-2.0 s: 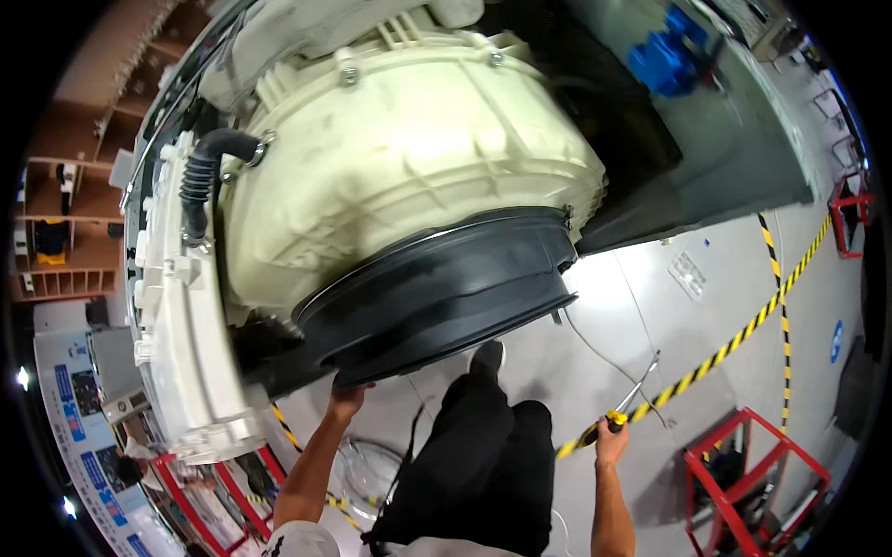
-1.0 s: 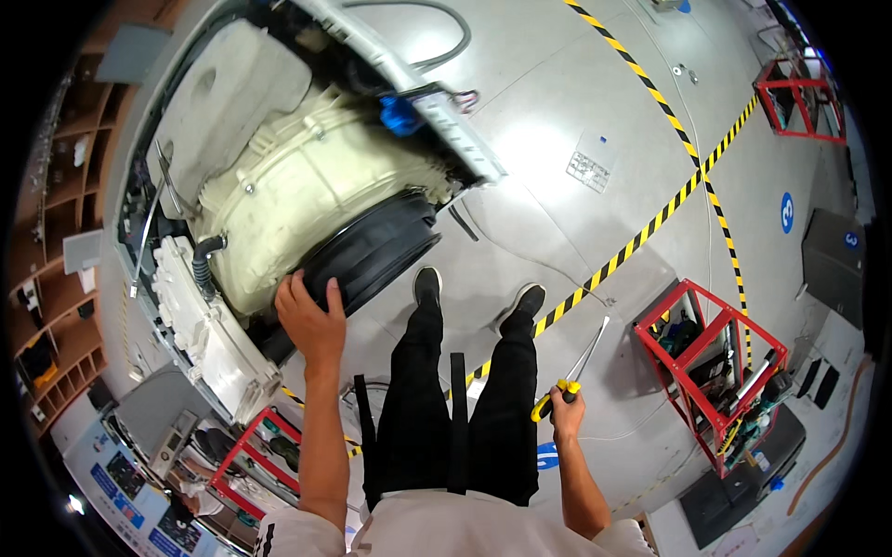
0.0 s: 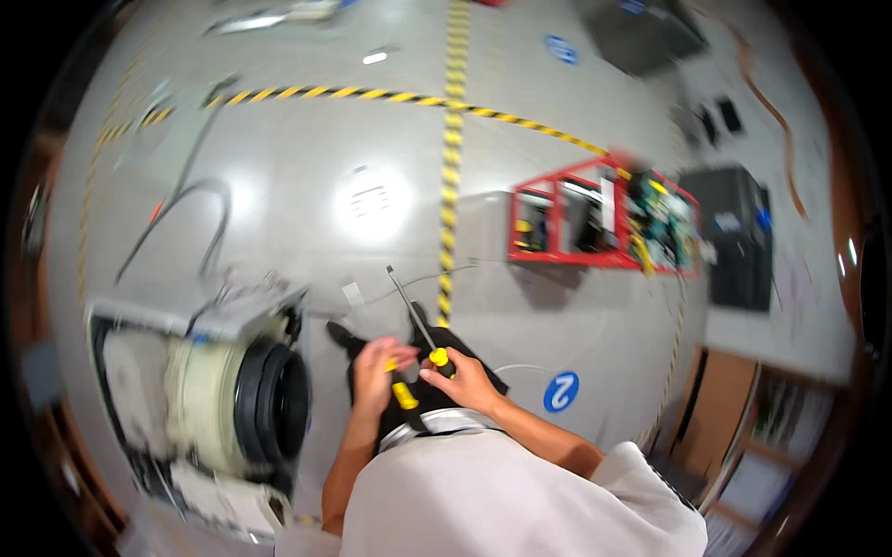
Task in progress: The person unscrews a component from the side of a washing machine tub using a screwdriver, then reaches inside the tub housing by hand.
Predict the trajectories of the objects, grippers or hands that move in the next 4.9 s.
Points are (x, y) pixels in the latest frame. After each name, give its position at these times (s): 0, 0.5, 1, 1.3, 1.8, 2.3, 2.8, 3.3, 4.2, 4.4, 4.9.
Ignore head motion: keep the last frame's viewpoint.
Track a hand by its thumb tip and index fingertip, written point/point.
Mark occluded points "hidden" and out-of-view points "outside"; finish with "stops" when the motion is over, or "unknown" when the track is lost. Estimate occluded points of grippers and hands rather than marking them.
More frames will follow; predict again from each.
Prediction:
yellow and black screwdriver: (397, 380) (355, 355) (546, 267) (614, 257) (629, 252) (500, 279) (283, 373) (261, 362) (232, 358) (237, 351) (233, 357)
long yellow and black flathead screwdriver: (431, 344) (630, 257) (558, 255) (621, 259) (638, 247) hidden hidden hidden hidden hidden hidden
left hand: (387, 343)/(397, 342) (357, 338)/(349, 323) (555, 244)/(541, 236) (553, 259)/(539, 257) (414, 323)/(412, 324) (406, 336)/(399, 327) (272, 361)/(279, 352) (258, 348)/(266, 343) (244, 342)/(248, 340) (246, 337)/(249, 337) (238, 343)/(246, 338)
right hand: (424, 374)/(437, 361) (625, 264)/(629, 265) (558, 290)/(550, 273) (609, 271)/(620, 269) (627, 266)/(638, 260) (505, 292)/(503, 270) (299, 391)/(273, 383) (264, 384)/(248, 370) (222, 379)/(205, 371) (226, 365)/(215, 359) (225, 378)/(215, 361)

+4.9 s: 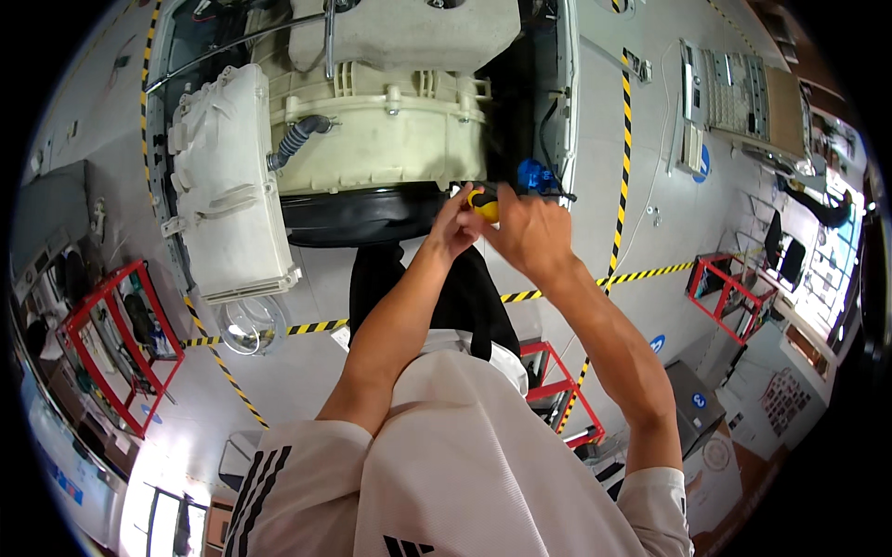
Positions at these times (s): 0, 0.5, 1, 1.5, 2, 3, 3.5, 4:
right hand: (483, 218)/(509, 208) (500, 217)/(513, 196) (495, 213)/(521, 203) (484, 211)/(516, 203) (504, 214)/(521, 197) (505, 219)/(506, 192) (490, 211)/(489, 184) (492, 203)/(507, 180)

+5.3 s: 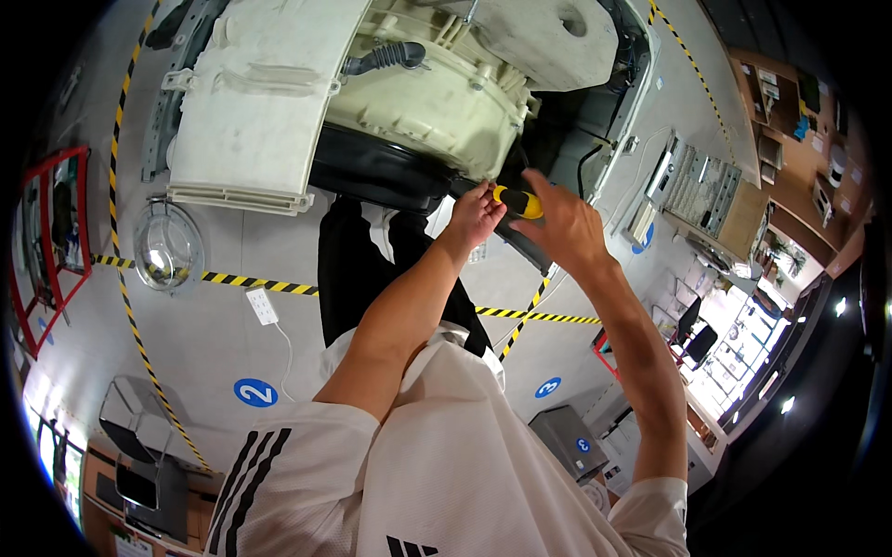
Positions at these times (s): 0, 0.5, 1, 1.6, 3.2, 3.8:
right hand: (515, 207)/(546, 212) (527, 209)/(546, 199) (510, 206)/(541, 221) (535, 219)/(544, 197) (511, 221)/(532, 199) (528, 210)/(546, 207)

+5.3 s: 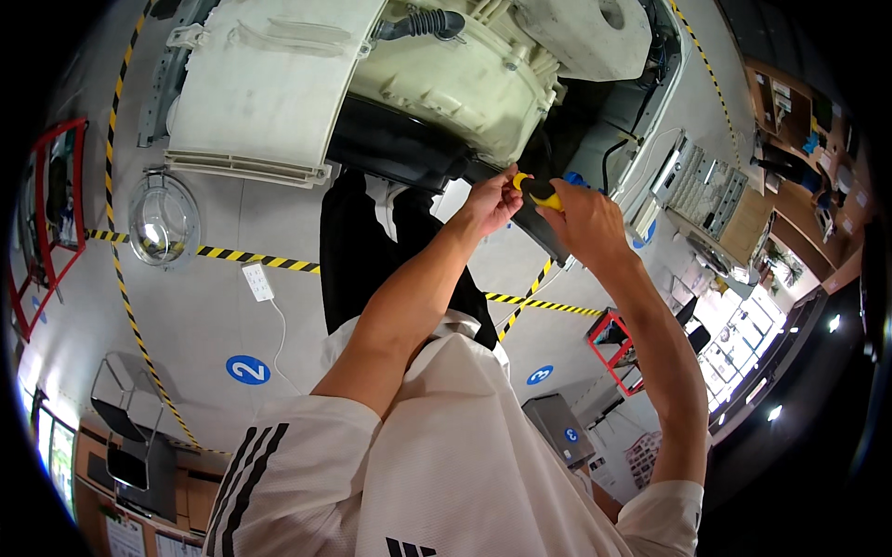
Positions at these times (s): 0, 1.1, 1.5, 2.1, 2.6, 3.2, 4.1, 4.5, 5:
right hand: (535, 198)/(564, 206) (547, 192)/(569, 198) (549, 207)/(570, 199) (543, 200)/(564, 201) (543, 213)/(566, 202) (551, 194)/(569, 192) (548, 197)/(563, 195) (550, 181)/(569, 197) (540, 198)/(562, 207)

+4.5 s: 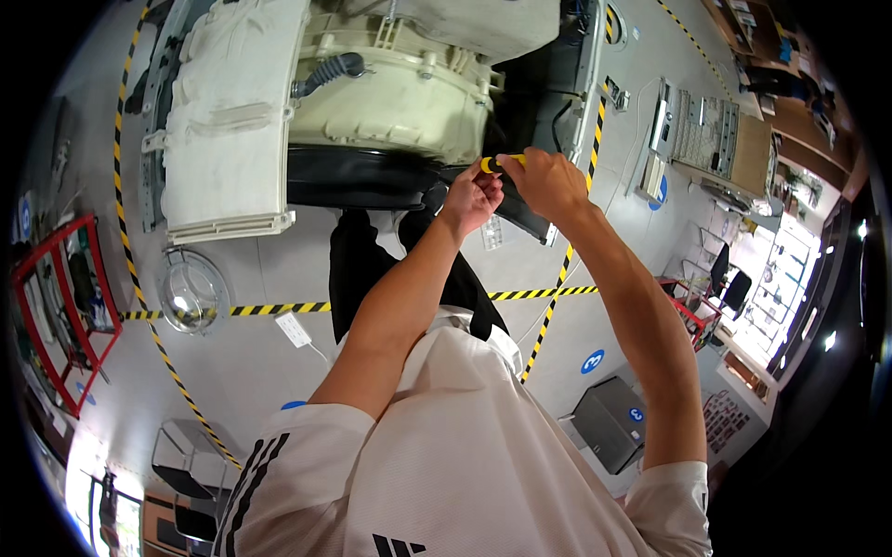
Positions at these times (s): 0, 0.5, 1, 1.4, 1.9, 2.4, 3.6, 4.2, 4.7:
right hand: (505, 165)/(531, 175) (500, 184)/(528, 186) (494, 191)/(517, 179) (488, 182)/(518, 187) (505, 179)/(529, 173) (505, 191)/(534, 192) (521, 191)/(509, 164) (522, 190)/(506, 163) (514, 193)/(521, 180)

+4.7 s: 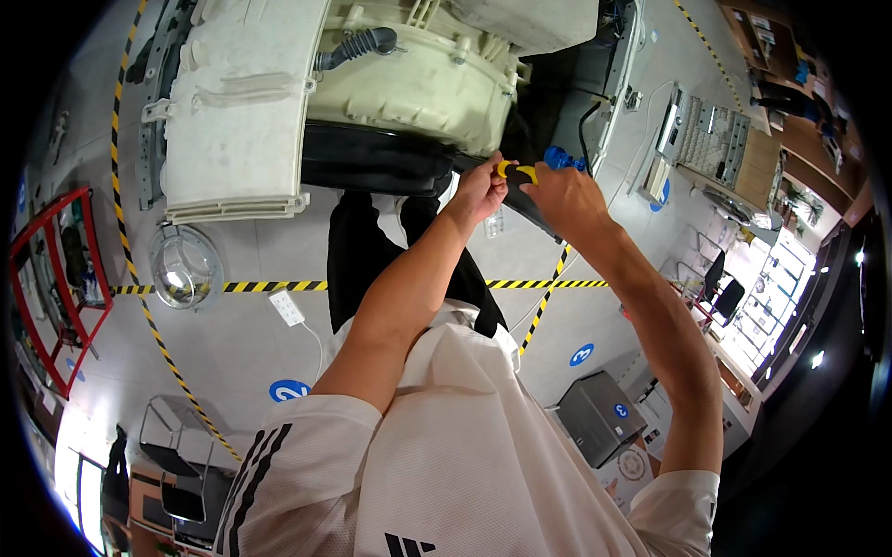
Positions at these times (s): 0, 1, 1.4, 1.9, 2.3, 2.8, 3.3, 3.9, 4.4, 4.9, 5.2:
right hand: (534, 188)/(542, 176) (518, 181)/(537, 172) (511, 181)/(537, 176) (507, 186)/(529, 186) (517, 188)/(527, 177) (512, 183)/(535, 176) (529, 189)/(530, 169) (528, 186)/(520, 169) (528, 195)/(524, 175) (533, 192)/(526, 173) (536, 190)/(525, 172)

